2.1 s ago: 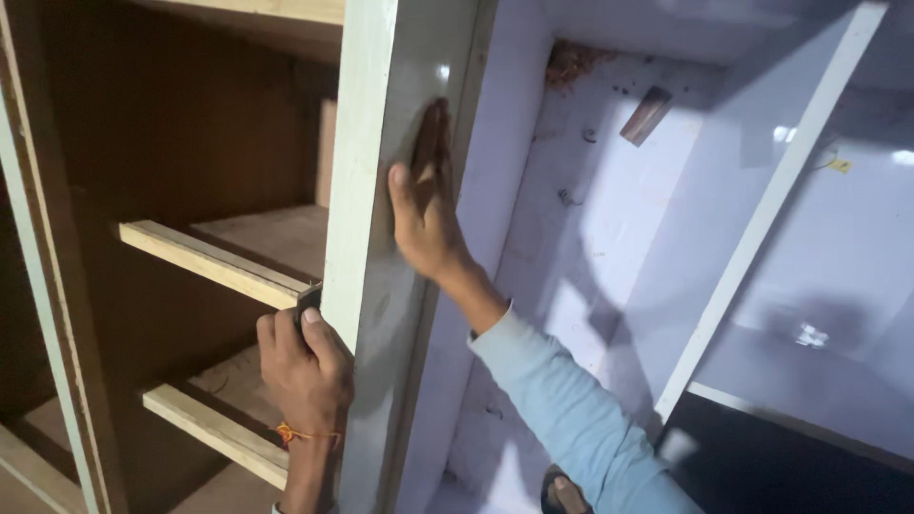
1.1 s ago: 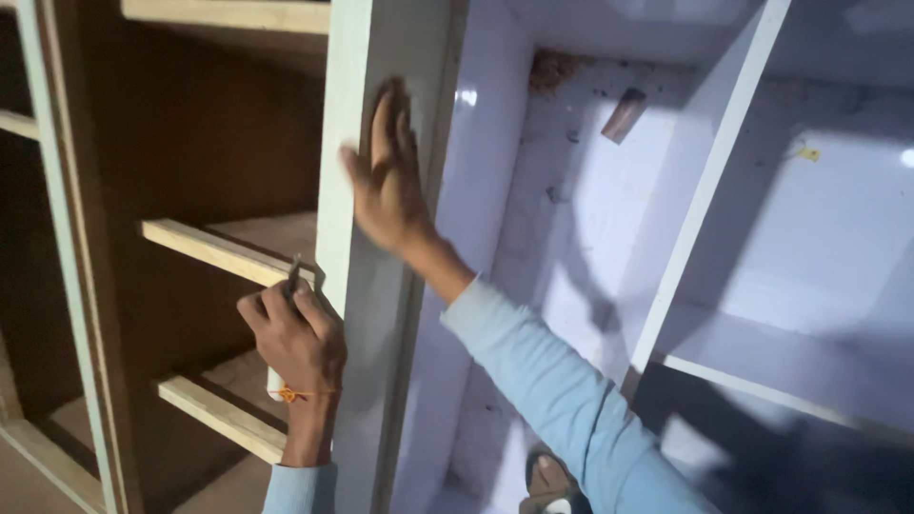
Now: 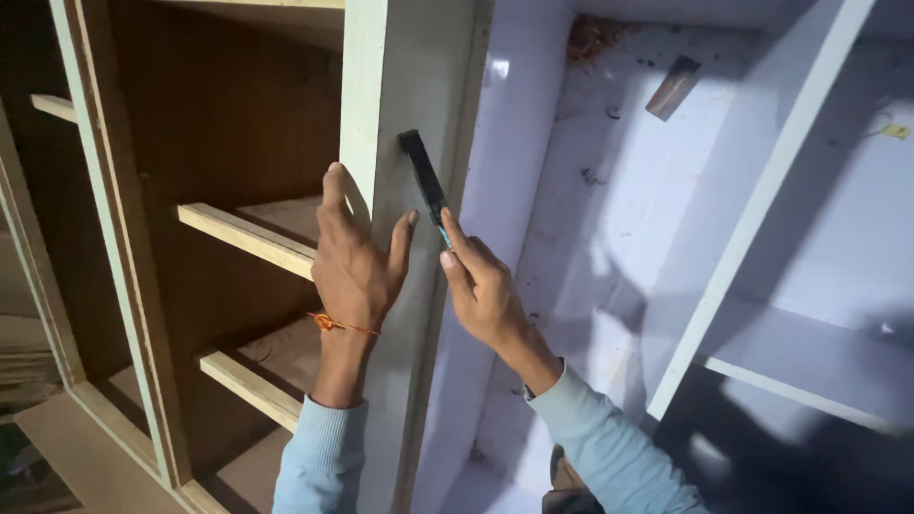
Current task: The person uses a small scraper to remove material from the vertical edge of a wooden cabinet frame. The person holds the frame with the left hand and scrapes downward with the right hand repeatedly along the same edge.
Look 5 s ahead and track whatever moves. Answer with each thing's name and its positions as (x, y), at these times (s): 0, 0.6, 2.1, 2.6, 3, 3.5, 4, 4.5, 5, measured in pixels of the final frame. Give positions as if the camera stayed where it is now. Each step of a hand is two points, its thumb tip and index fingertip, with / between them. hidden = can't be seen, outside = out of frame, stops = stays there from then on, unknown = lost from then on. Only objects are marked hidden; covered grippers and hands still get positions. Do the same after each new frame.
black-bladed scraper with blue and white handle: (438, 214) (440, 194) (434, 171) (441, 156) (441, 169) (443, 153) (452, 129) (445, 179) (441, 139)
left hand: (412, 213)/(332, 163) (398, 202)/(325, 145) (403, 206)/(325, 141) (398, 217)/(317, 154) (394, 202)/(309, 133) (395, 213)/(316, 146) stops
right hand: (447, 255)/(449, 209) (451, 239)/(448, 189) (443, 186)/(448, 129) (456, 193)/(449, 152) (452, 187)/(442, 142) (459, 192)/(453, 145) (460, 178)/(462, 132) (451, 190)/(450, 143) (453, 185)/(450, 133)

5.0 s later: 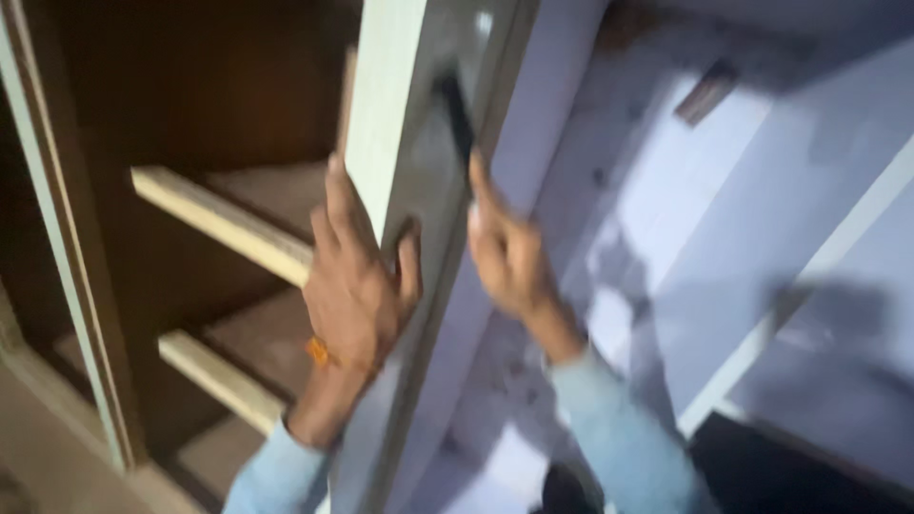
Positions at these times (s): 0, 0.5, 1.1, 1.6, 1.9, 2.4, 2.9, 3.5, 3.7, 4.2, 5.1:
black-bladed scraper with blue and white handle: (467, 160) (458, 202) (451, 193) (478, 102) (476, 128) (474, 113) (477, 113) (493, 95) (471, 120) (469, 154) (472, 140)
right hand: (476, 212)/(478, 154) (468, 246)/(465, 196) (462, 215)/(469, 158) (477, 166)/(480, 96) (473, 160)/(473, 85) (479, 184)/(478, 115) (478, 159)/(481, 83) (477, 150)/(484, 68) (480, 172)/(477, 99) (467, 166)/(470, 90) (471, 175)/(478, 105)

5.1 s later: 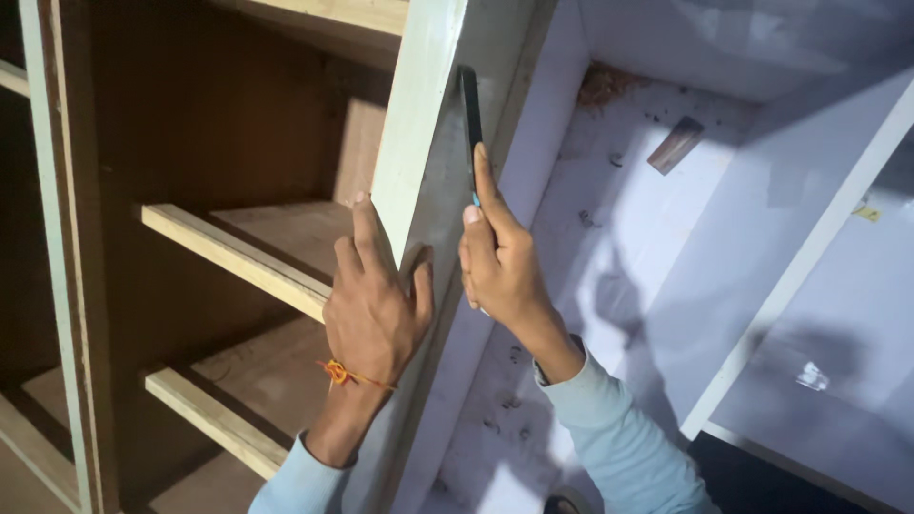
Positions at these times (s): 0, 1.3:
black-bladed scraper with blue and white handle: (476, 181) (504, 149)
left hand: (422, 260)/(349, 188) (422, 281)/(351, 217)
right hand: (475, 211)/(481, 153) (498, 195)/(509, 141)

